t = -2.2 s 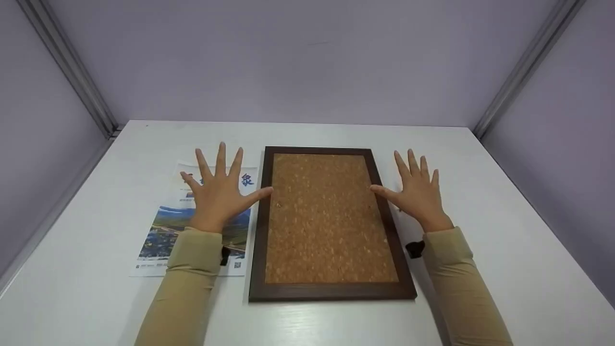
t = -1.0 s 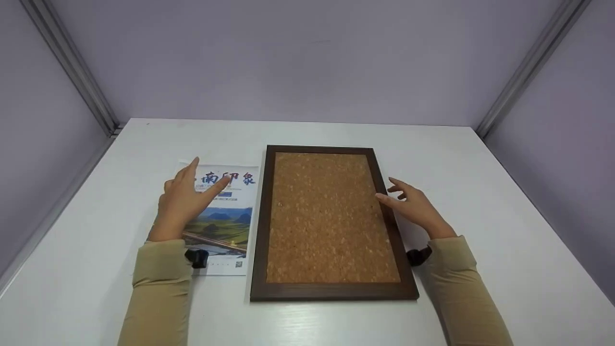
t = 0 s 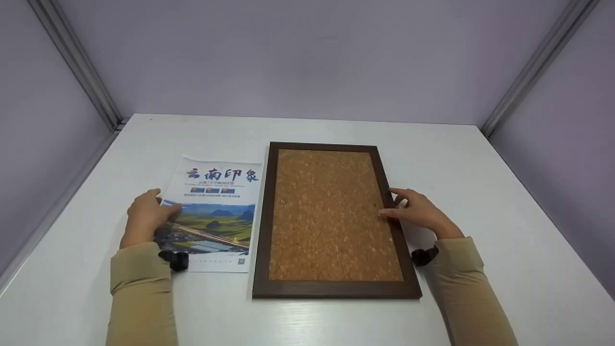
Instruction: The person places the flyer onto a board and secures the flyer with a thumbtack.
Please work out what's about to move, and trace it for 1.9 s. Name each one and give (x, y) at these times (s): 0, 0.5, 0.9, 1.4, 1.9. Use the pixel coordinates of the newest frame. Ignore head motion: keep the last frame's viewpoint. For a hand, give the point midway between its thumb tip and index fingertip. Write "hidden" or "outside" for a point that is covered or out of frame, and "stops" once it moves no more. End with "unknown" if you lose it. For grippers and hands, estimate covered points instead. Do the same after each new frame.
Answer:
travel flyer with landscape photo: (206, 210) (206, 209) (203, 205) (203, 190) (202, 190)
left hand: (171, 196) (166, 205) (163, 199) (160, 191) (160, 192)
right hand: (383, 199) (384, 203) (384, 204) (384, 203) (360, 215)

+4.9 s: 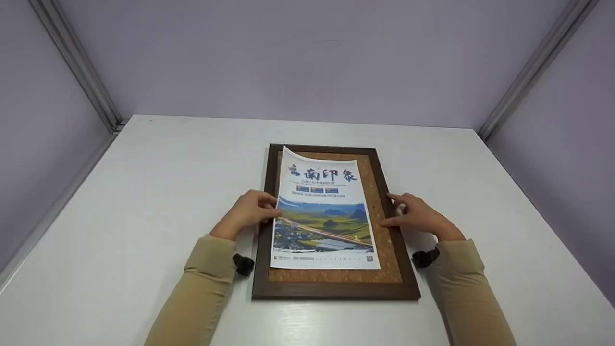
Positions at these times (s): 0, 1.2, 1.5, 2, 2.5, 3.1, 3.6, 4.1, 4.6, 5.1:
small thumbtack: hidden hidden hidden hidden (399, 213) (399, 213) (398, 216) (394, 212) (384, 196) (354, 172)
right hand: (383, 206) (378, 205) (377, 205) (380, 202) (396, 194) (398, 209) (398, 213) (394, 206) (383, 189) (354, 166)

